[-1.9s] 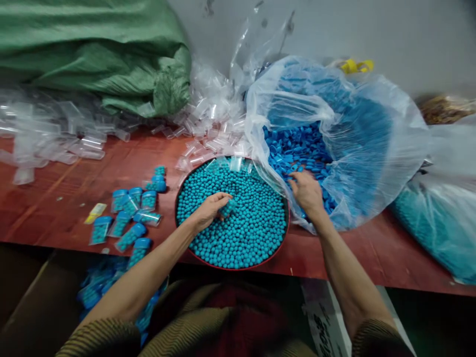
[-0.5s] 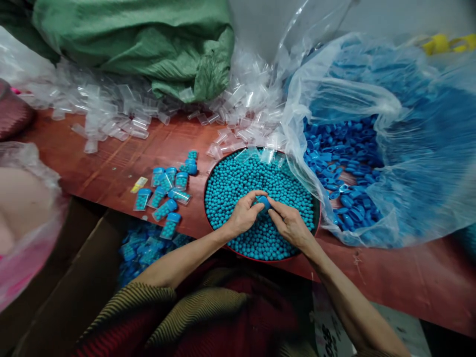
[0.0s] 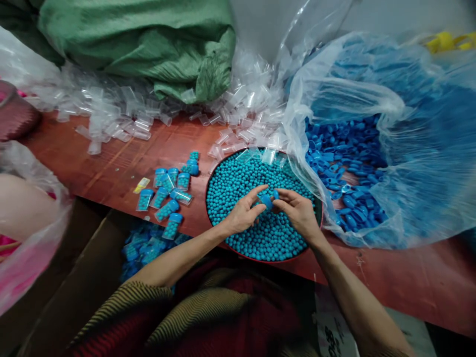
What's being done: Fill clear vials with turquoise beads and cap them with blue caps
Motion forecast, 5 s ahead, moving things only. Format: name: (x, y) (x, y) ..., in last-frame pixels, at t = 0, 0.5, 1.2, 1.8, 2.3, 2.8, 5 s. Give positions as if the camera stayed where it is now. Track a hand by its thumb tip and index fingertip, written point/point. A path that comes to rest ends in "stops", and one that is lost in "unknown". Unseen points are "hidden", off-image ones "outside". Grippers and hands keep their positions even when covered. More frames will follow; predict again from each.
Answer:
clear vial of turquoise beads: (264, 200) (264, 211) (193, 182) hidden hidden hidden hidden
blue cap: (267, 201) (265, 202) (197, 177) hidden hidden hidden hidden
pile of filled blue-capped vials: (170, 193) (170, 193) (170, 193) (171, 197) (141, 222) (148, 267) hidden
left hand: (266, 207)/(269, 188) (269, 206)/(268, 196) (198, 183)/(200, 172) (200, 162)/(198, 153) (165, 193)/(163, 180) (170, 198)/(170, 191) unknown
right hand: (273, 200)/(270, 188) (253, 219)/(263, 192) (262, 209)/(269, 186) (171, 269)/(163, 241) (158, 249)/(156, 224) (199, 283)/(188, 275) unknown

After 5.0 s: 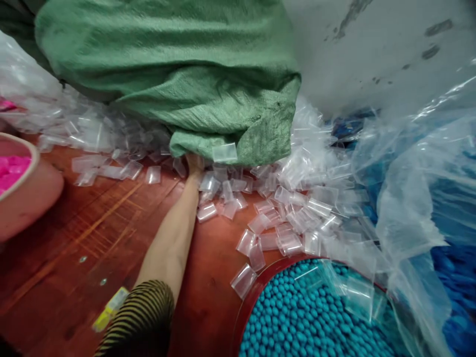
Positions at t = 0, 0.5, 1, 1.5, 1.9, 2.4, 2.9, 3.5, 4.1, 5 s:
bunch of empty clear vials: (271, 213) (283, 216) (303, 221) (351, 233) (381, 268) (424, 347) outside outside stops

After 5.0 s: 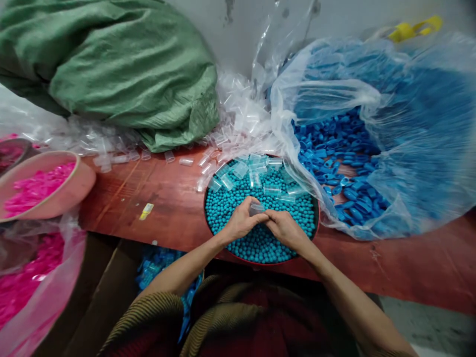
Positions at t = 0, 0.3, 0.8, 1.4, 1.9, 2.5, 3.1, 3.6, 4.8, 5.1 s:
small stack of clear vials: (257, 209) (257, 212) (262, 208) (256, 216) (252, 212) (252, 209) (258, 208) (263, 211) (254, 216) (262, 219)
left hand: (266, 216)/(259, 207) (264, 218)/(257, 209) (274, 221)/(263, 196) (265, 231)/(261, 208) (264, 230)/(258, 201) (255, 215)/(256, 197) (250, 192)/(251, 196) (256, 215)/(260, 210) (253, 228)/(257, 218) (254, 226)/(261, 211)
right hand: (265, 218)/(262, 223) (286, 202)/(282, 197) (267, 210)/(267, 210) (274, 198)/(270, 191) (277, 197)/(270, 187) (268, 210)/(264, 207) (255, 214)/(256, 202) (265, 218)/(261, 206) (272, 205)/(262, 196) (268, 213)/(253, 203)

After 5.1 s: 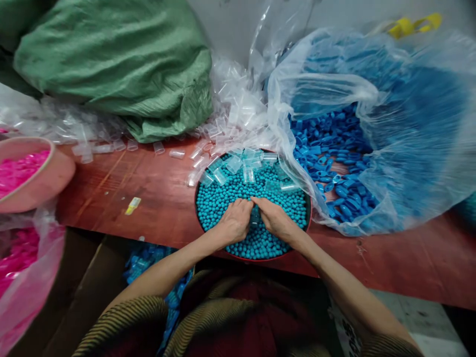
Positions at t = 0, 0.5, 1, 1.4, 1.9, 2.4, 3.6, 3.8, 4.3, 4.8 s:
small stack of clear vials: (254, 215) (255, 215) (255, 216) (253, 216) (256, 214) (257, 213) (233, 205) (238, 200) (246, 197) (247, 197)
left hand: (247, 222)/(254, 207) (247, 226)/(255, 211) (248, 223)/(255, 205) (248, 225)/(254, 205) (252, 225)/(258, 202) (252, 221)/(256, 199) (228, 214)/(230, 199) (232, 211)/(234, 195) (251, 209)/(247, 186) unknown
right hand: (261, 209)/(246, 199) (269, 195)/(262, 190) (288, 189)/(280, 186) (279, 189)/(272, 185) (261, 199)/(262, 195) (264, 205)/(254, 197) (272, 183)/(267, 184) (269, 176)/(266, 180) (265, 167)/(254, 177) (270, 172)/(254, 172)

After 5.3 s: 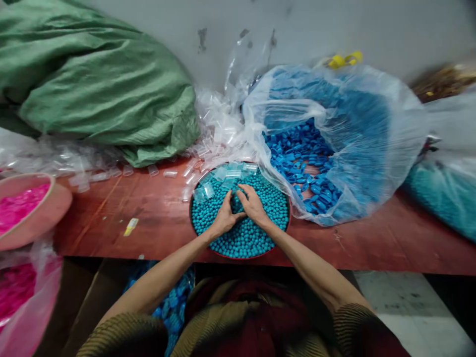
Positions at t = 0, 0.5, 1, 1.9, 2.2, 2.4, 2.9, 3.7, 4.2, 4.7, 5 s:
clear vial of turquoise beads: hidden hidden hidden hidden hidden hidden (242, 222) (240, 219) (238, 213) (236, 212) (238, 217)
handful of blue caps: hidden hidden hidden hidden hidden hidden hidden (284, 171) (265, 185) (258, 190) (258, 190)
left hand: (245, 214)/(232, 190) (243, 217)/(232, 191) (245, 215)/(241, 200) (243, 215)/(240, 200) (238, 213)/(236, 198) (249, 222)/(248, 209) (245, 224)/(246, 220) (243, 220)/(242, 216) (241, 215)/(241, 211) (239, 212)/(240, 209) (243, 217)/(243, 214)
right hand: (238, 188)/(235, 183) (243, 191)/(236, 187) (237, 195)/(232, 194) (262, 200)/(257, 202) (258, 209)/(262, 209) (259, 209)/(263, 210) (260, 201)/(255, 203) (278, 160)/(276, 165) (276, 172)/(272, 170) (259, 202)/(256, 200) (258, 202)/(259, 200)

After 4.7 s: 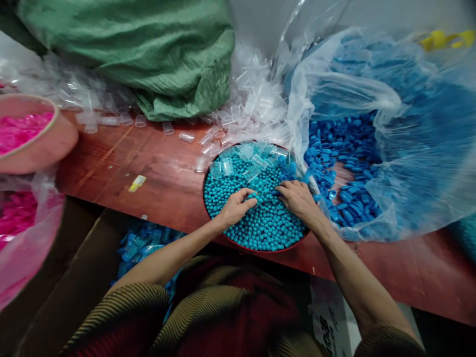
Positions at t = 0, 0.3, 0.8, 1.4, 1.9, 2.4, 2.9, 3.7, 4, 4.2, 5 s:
clear vial of turquoise beads: (252, 198) (253, 205) (253, 215) (257, 206) (257, 205) (256, 206) (257, 207) (254, 204) (261, 207) (266, 201) (282, 219)
blue cap: hidden (290, 189) (267, 207) (265, 204) (265, 201) (262, 202) (260, 206) (257, 202) (262, 206) (266, 203) (283, 208)
left hand: (256, 200)/(257, 197) (260, 206)/(259, 203) (258, 208)/(261, 205) (263, 213)/(264, 202) (262, 212)/(263, 197) (263, 213)/(265, 197) (263, 213)/(265, 200) (261, 207)/(260, 198) (265, 210)/(265, 200) (268, 211)/(270, 191) (293, 212)/(284, 206)
right hand: (278, 194)/(273, 191) (282, 195)/(282, 193) (272, 215)/(262, 210) (268, 208)/(260, 199) (269, 208)/(264, 197) (273, 210)/(263, 205) (269, 213)/(259, 209) (265, 211)/(258, 202) (274, 210)/(271, 197) (275, 203)/(272, 188) (263, 227)/(282, 198)

